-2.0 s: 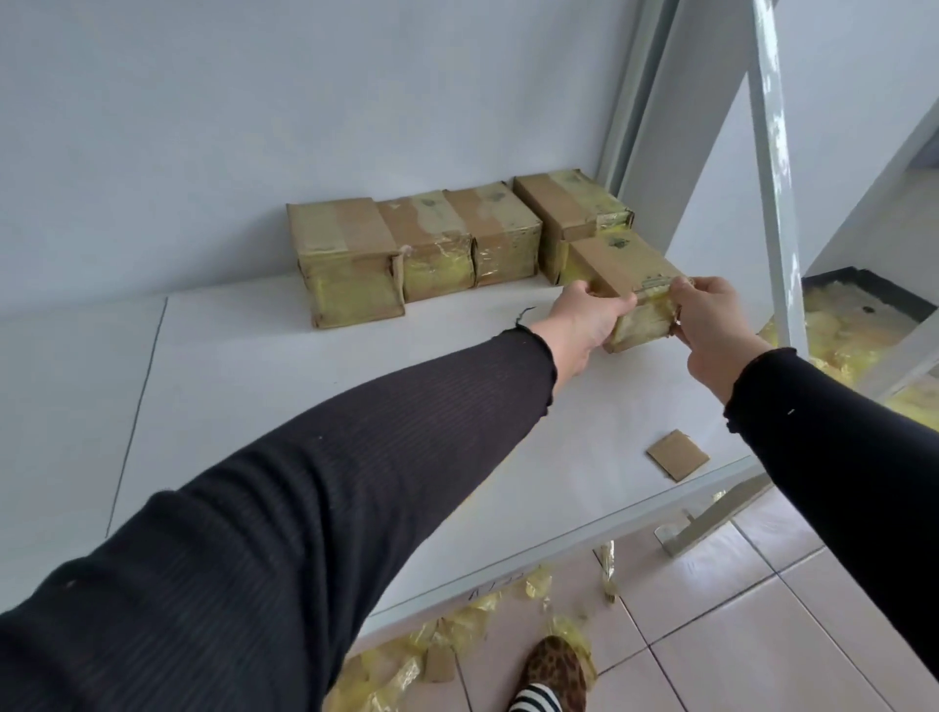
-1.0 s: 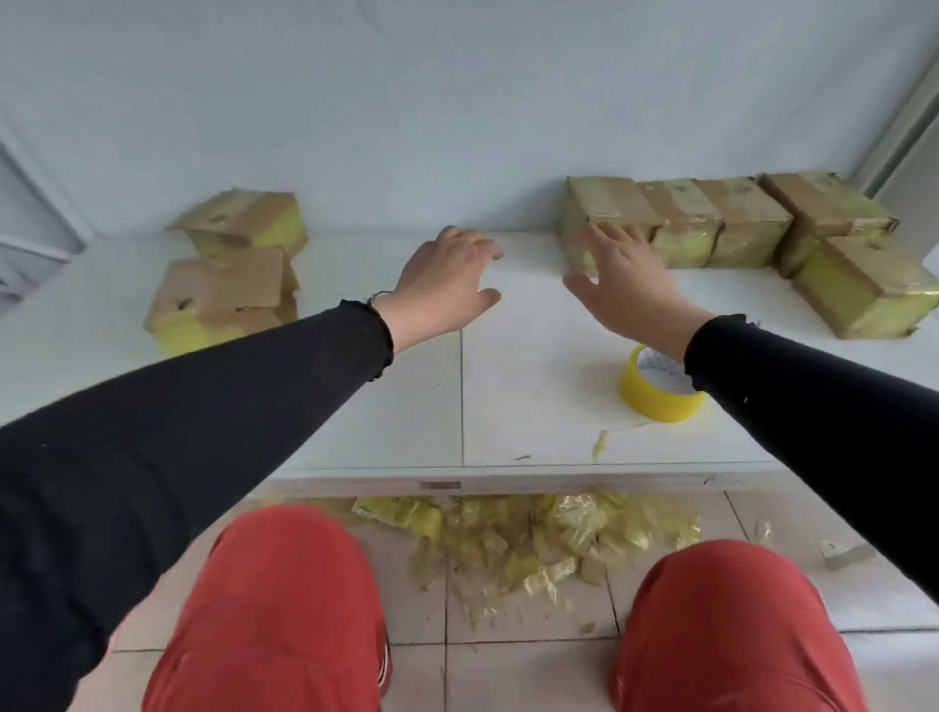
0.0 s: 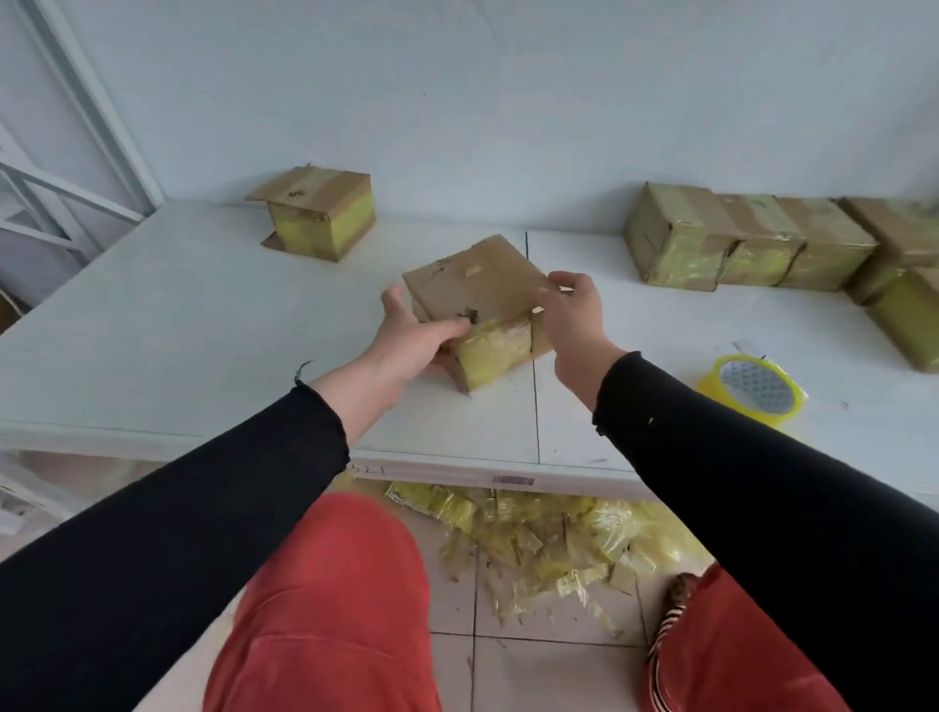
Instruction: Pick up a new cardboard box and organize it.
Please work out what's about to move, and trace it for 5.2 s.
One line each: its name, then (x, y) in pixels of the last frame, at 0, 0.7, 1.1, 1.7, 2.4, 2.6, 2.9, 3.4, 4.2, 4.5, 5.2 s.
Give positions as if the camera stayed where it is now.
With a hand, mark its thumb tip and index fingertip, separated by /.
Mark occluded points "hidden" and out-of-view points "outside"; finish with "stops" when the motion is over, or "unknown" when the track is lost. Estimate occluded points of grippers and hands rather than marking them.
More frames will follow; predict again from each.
cardboard box with black mark and loose flaps: (480, 311) (610, 335) (632, 343) (646, 344) (638, 352) (642, 354) (642, 356) (654, 354) (666, 347) (644, 351) (656, 353)
left hand: (470, 323)/(414, 288) (582, 323)/(522, 281) (587, 327)/(579, 329) (562, 278)/(599, 303) (549, 319)/(582, 337) (561, 308)/(582, 329) (569, 328)/(526, 313) (579, 317)/(612, 331) (635, 367)/(609, 325) (607, 300)/(555, 302) (625, 314)/(583, 309)
right hand: (547, 294)/(550, 279) (660, 312)/(685, 289) (663, 325)/(700, 293) (654, 332)/(676, 307) (652, 333)/(670, 307) (652, 332)/(665, 308) (654, 329)/(657, 315) (643, 340)/(643, 314) (639, 339)/(639, 316) (629, 343)/(629, 328) (635, 313)/(639, 336)

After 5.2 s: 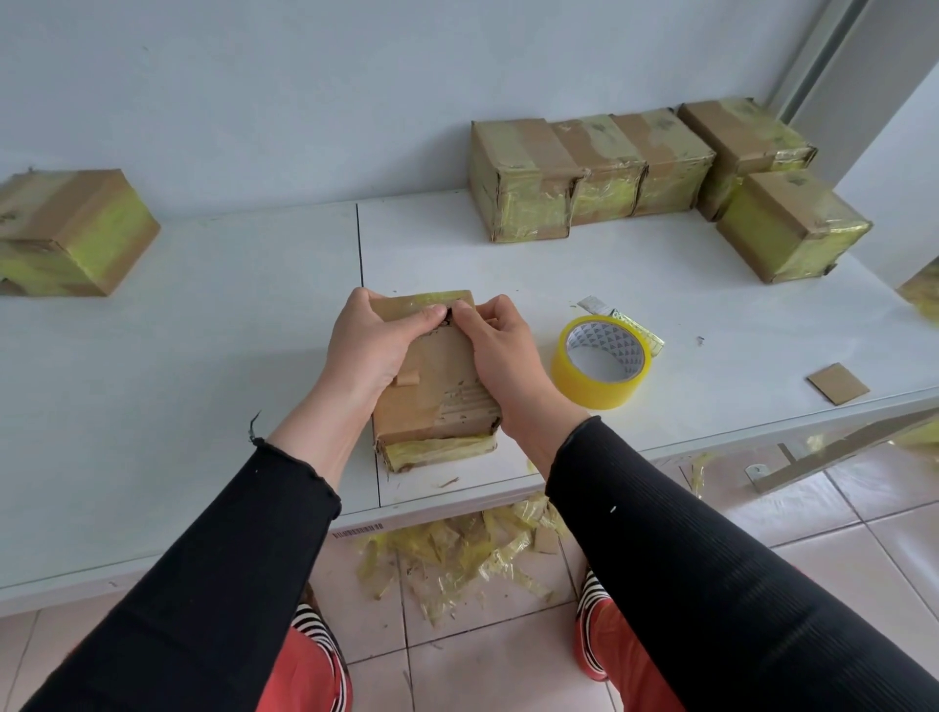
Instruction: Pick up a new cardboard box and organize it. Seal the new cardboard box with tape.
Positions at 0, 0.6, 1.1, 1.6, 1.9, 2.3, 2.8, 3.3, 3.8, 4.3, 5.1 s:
cardboard box with black mark and loose flaps: (433, 382) (459, 386) (459, 386) (459, 386) (459, 386) (459, 386) (459, 386) (455, 376) (455, 388) (444, 322) (441, 305)
yellow tape roll: (600, 361) (600, 361) (616, 373) (622, 379) (493, 388) (462, 403) (522, 528) (514, 514) (509, 510) (479, 436) (463, 442)
small blade with taped handle: (621, 319) (621, 319) (645, 328) (750, 204) (792, 267) (558, 520) (606, 498) (565, 464) (570, 457) (541, 401) (520, 404)
left hand: (446, 302)/(401, 303) (448, 328)/(387, 253) (669, 369)/(565, 282) (705, 335)/(669, 306) (537, 311)/(535, 308) (478, 296)/(453, 325) (467, 196)/(457, 211) (471, 302)/(450, 320) (426, 240)/(430, 230) (550, 310)/(479, 248) (465, 311)/(442, 297)
right hand: (457, 299)/(468, 323) (635, 277)/(631, 248) (659, 332)/(644, 351) (724, 233)/(692, 229) (647, 257)/(715, 318) (494, 448)/(464, 458) (545, 474)/(543, 520) (525, 456)/(529, 500) (515, 446)/(519, 497) (494, 394)/(475, 403) (486, 395)/(475, 423)

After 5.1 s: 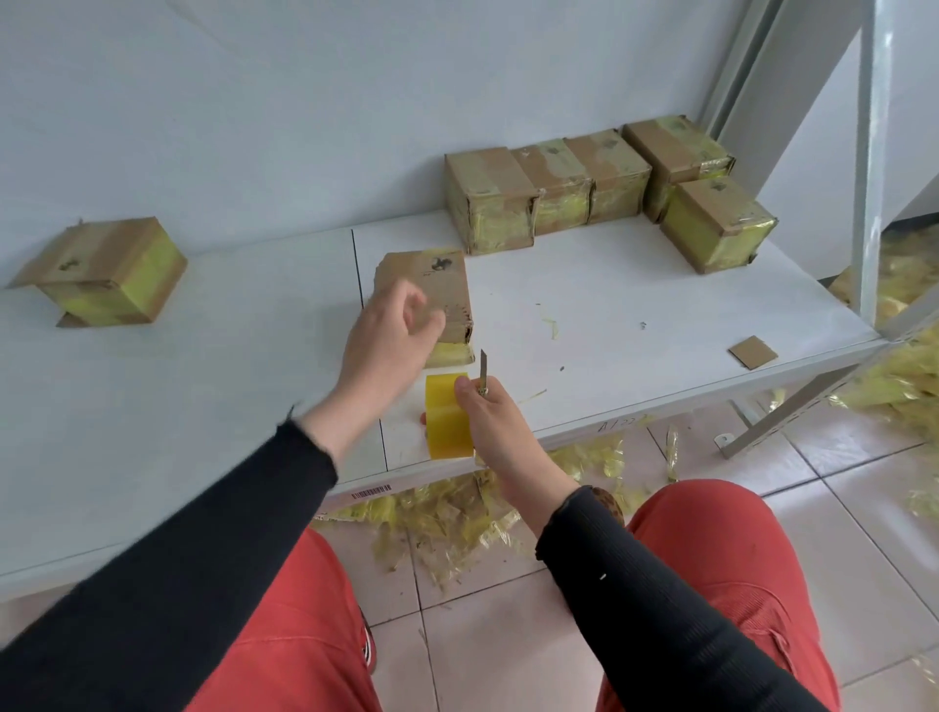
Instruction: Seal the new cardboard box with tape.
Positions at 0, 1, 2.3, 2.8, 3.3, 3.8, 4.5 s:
cardboard box with black mark and loose flaps: (427, 302) (427, 302) (427, 302) (427, 302) (427, 302) (420, 312) (426, 325)
yellow tape roll: (448, 415) (451, 414) (438, 437) (458, 403) (467, 395) (456, 398) (455, 393)
small blade with taped handle: (483, 379) (481, 334) (503, 343) (508, 402) (493, 373) (476, 364) (477, 361)
left hand: (442, 314)/(424, 305) (449, 366)/(446, 374) (441, 398)/(429, 398) (427, 286)/(425, 293) (438, 217)/(428, 222) (431, 266)/(420, 279) (471, 244)/(433, 225)
right hand: (462, 377)/(456, 399) (485, 325)/(506, 335) (481, 339)/(479, 367) (467, 396)/(458, 409) (468, 360)/(479, 328) (464, 361)/(462, 349) (460, 352)/(462, 346)

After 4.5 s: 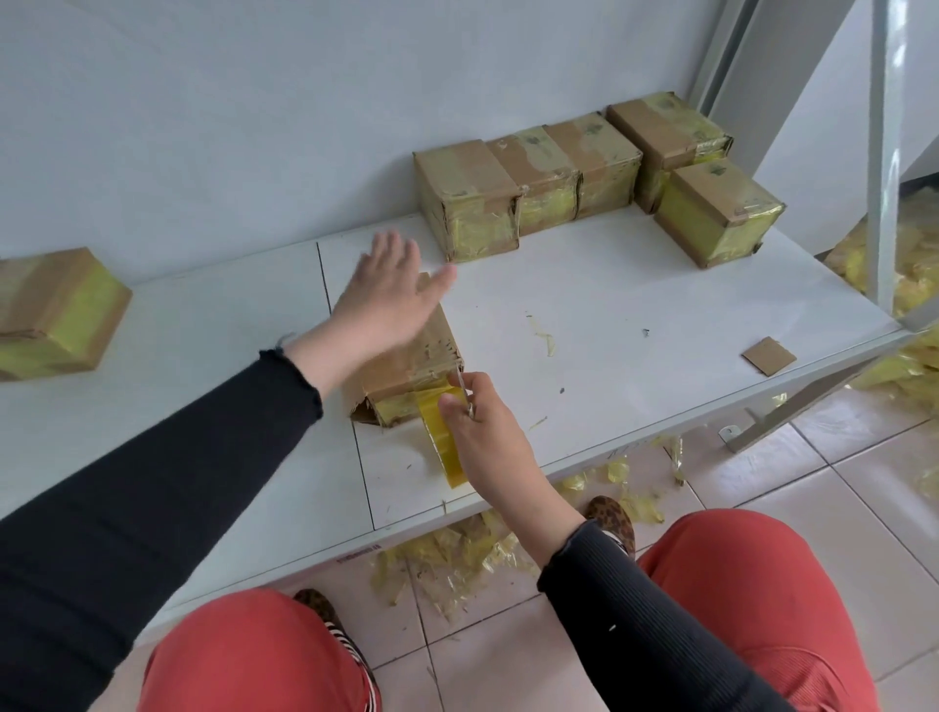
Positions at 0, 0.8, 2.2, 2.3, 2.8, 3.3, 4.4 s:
cardboard box with black mark and loose flaps: (405, 360) (407, 355) (382, 316) (385, 317) (410, 331) (433, 343) (437, 313)
yellow tape roll: (445, 436) (464, 486) (439, 388) (445, 418) (461, 346) (471, 331) (454, 448)
small blade with taped handle: (467, 396) (498, 462) (482, 374) (483, 394) (522, 362) (522, 372) (493, 429)
left hand: (450, 262)/(405, 238) (459, 355)/(435, 301) (387, 322)/(400, 234) (393, 326)/(407, 235) (413, 300)/(421, 249) (419, 305)/(456, 274) (522, 310)/(475, 251)
right hand: (446, 390)/(448, 379) (470, 437)/(477, 453) (451, 365)/(465, 399) (455, 386)/(471, 419) (482, 331)/(470, 356) (482, 336)/(462, 349) (464, 426)/(449, 430)

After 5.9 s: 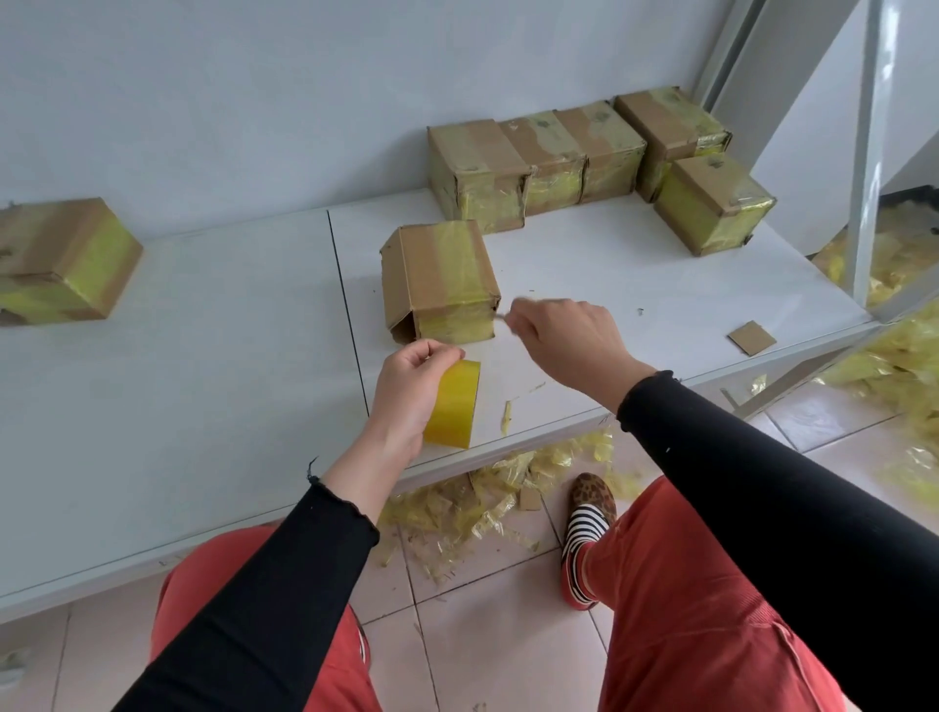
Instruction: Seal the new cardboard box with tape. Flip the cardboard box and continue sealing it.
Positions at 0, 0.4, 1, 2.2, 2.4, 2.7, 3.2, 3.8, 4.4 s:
cardboard box with black mark and loose flaps: (440, 282) (440, 282) (440, 282) (443, 274) (442, 275) (422, 327) (429, 359) (426, 351) (399, 341)
yellow tape roll: (452, 404) (440, 423) (481, 405) (578, 353) stops
small blade with taped handle: (502, 317) (500, 319) (497, 322) (610, 330) stops
left hand: (459, 349)/(462, 363) (462, 375)/(468, 380) (498, 363)/(507, 359) (462, 317)/(460, 275) (458, 327)/(461, 278) (477, 344)/(450, 303) (408, 324)/(404, 278) (382, 329)/(373, 324) (349, 254)/(383, 271)
right hand: (513, 307)/(529, 325) (502, 307)/(477, 282) (506, 332)/(493, 341) (479, 310)/(482, 287) (479, 321)/(481, 289) (502, 298)/(469, 286) (449, 320)/(439, 278) (459, 312)/(473, 285) (456, 318)/(434, 342)

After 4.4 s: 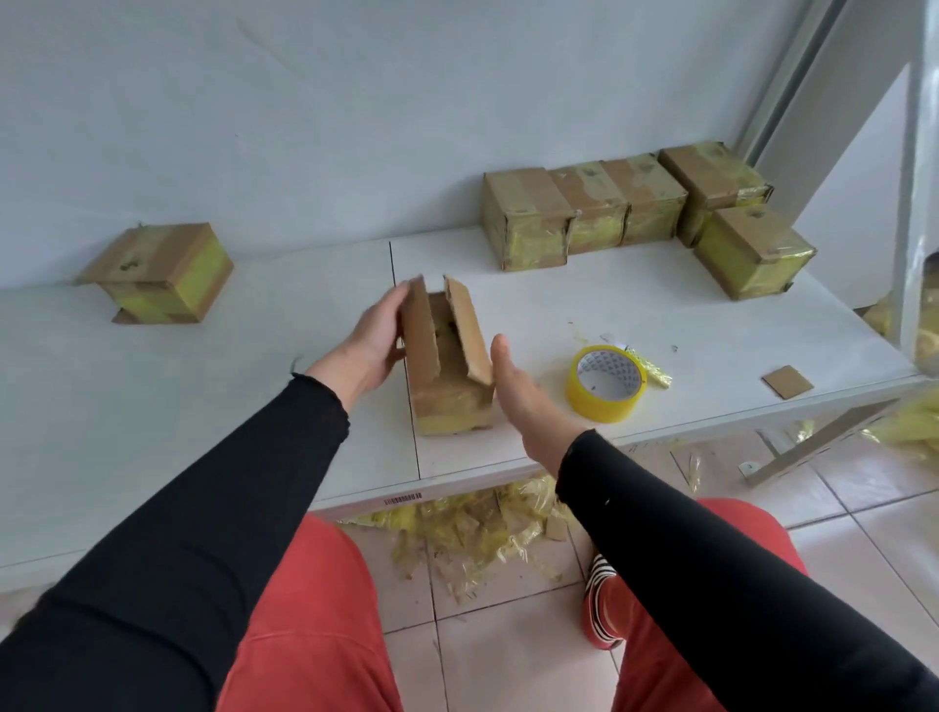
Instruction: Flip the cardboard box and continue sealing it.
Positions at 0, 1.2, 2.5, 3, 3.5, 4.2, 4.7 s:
cardboard box with black mark and loose flaps: (448, 357) (448, 344) (464, 341) stops
yellow tape roll: (606, 382) (606, 382) (606, 382) (588, 366) (532, 345) (442, 293) (437, 291)
small blade with taped handle: (643, 363) (643, 363) (643, 363) (609, 326) (529, 270) (565, 253) (484, 336)
left hand: (411, 280)/(437, 296) (446, 320)/(411, 285) (478, 273)/(471, 238) (637, 380)/(578, 326) (566, 301)/(550, 289) (463, 246)/(457, 246) (424, 242)/(414, 241)
right hand: (499, 341)/(477, 362) (480, 322)/(483, 298) (570, 300)/(567, 288) (609, 331)/(609, 352) (542, 267)/(543, 289) (533, 243)/(569, 269) (461, 324)/(462, 334)

